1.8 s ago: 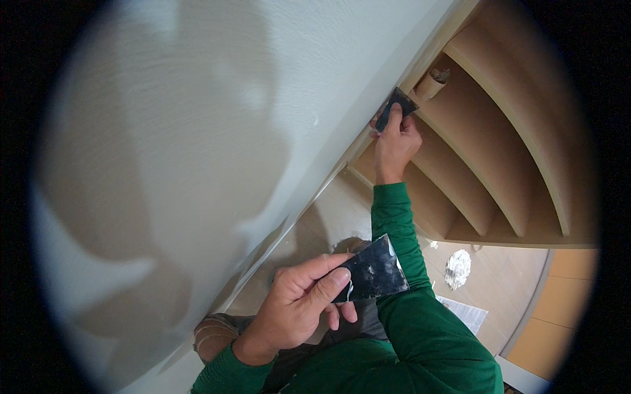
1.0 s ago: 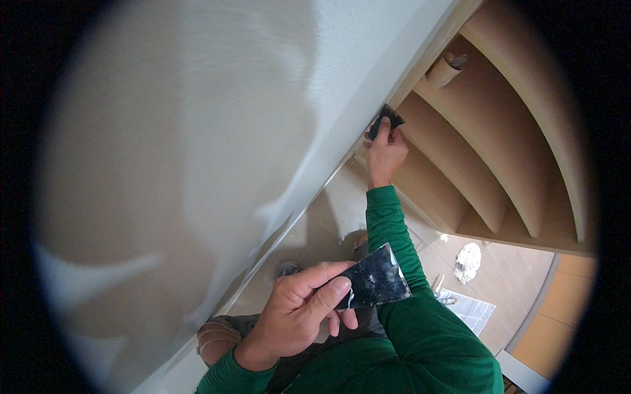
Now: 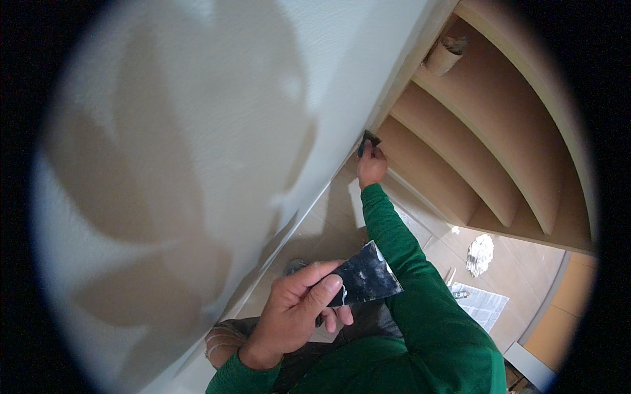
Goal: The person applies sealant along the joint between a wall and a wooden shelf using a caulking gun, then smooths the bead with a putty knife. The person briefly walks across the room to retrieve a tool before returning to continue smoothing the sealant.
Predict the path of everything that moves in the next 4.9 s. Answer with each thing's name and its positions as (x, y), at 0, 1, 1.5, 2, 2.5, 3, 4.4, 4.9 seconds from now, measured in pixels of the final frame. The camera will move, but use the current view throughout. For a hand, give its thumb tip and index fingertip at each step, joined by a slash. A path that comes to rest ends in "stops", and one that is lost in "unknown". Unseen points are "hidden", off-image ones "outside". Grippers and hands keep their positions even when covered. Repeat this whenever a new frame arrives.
wide dark blue putty knife: (365, 277) (411, 293) (433, 282) (417, 253) (413, 255) (408, 256) (393, 251) (394, 251)
narrow dark putty knife: (368, 143) (441, 295) (443, 304) (441, 302) (454, 292) (436, 269) (455, 262) (454, 267)
left hand: (337, 279)/(353, 266) (407, 288)/(410, 288) (428, 280)/(429, 280) (410, 252)/(412, 250) (409, 253)/(409, 252) (404, 252)/(404, 253) (388, 247)/(389, 248) (388, 247)/(388, 248)
right hand: (370, 144)/(371, 151) (443, 297)/(435, 297) (439, 304)/(450, 308) (433, 300)/(443, 303) (454, 295)/(453, 290) (438, 270)/(433, 271) (461, 259)/(462, 258) (454, 271)/(451, 274)

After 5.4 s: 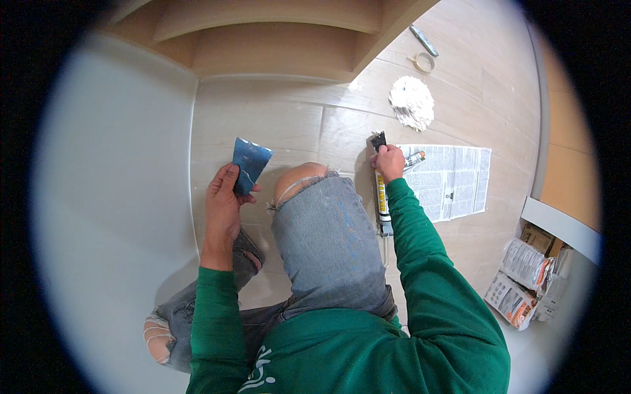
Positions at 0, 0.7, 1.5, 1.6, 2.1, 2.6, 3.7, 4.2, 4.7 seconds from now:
wide dark blue putty knife: (249, 164) (254, 147) (327, 142) (321, 143) (316, 140) (316, 138) (248, 165) (104, 209) (111, 188)
narrow dark putty knife: (380, 142) (376, 144) (372, 148) (372, 146) (380, 139) (387, 132) (380, 159) (148, 172) (129, 163)
left hand: (233, 165)/(244, 164) (237, 152)/(250, 144) (302, 141)/(318, 131) (297, 142)/(313, 130) (290, 139)/(307, 128) (289, 140)/(304, 127) (212, 172)/(235, 152) (104, 233)/(96, 209) (114, 218)/(102, 196)
right hand: (382, 148)/(378, 154) (417, 142)/(414, 129) (368, 151)/(372, 154) (369, 149)/(373, 153) (373, 143)/(376, 147) (380, 134)/(384, 140) (401, 176)/(381, 171) (160, 171)/(165, 187) (136, 158)/(141, 175)

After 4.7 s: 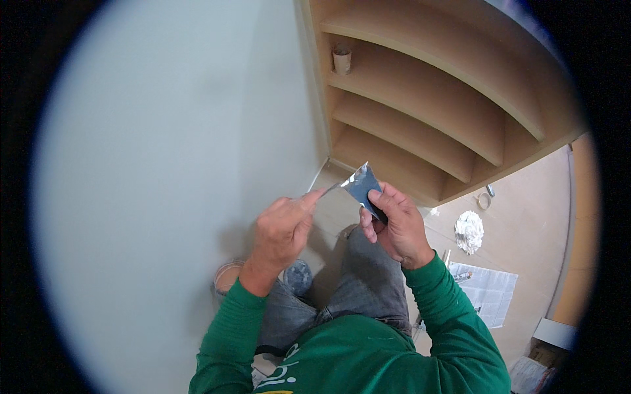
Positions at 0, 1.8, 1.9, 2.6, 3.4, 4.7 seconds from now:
wide dark blue putty knife: (327, 190) (331, 177) (330, 177) (331, 194) (330, 176) (302, 169)
narrow dark putty knife: (366, 189) (359, 170) (359, 170) (359, 189) (362, 174) (334, 117)
left hand: (309, 207)/(317, 189) (316, 193)/(321, 178) (316, 194)/(320, 178) (315, 186)/(327, 187) (316, 190)/(319, 177) (283, 195)/(285, 175)
right hand: (376, 190)/(366, 199) (363, 176)/(363, 191) (363, 177)/(362, 192) (364, 188)/(368, 200) (367, 178)/(369, 191) (328, 122)/(328, 128)

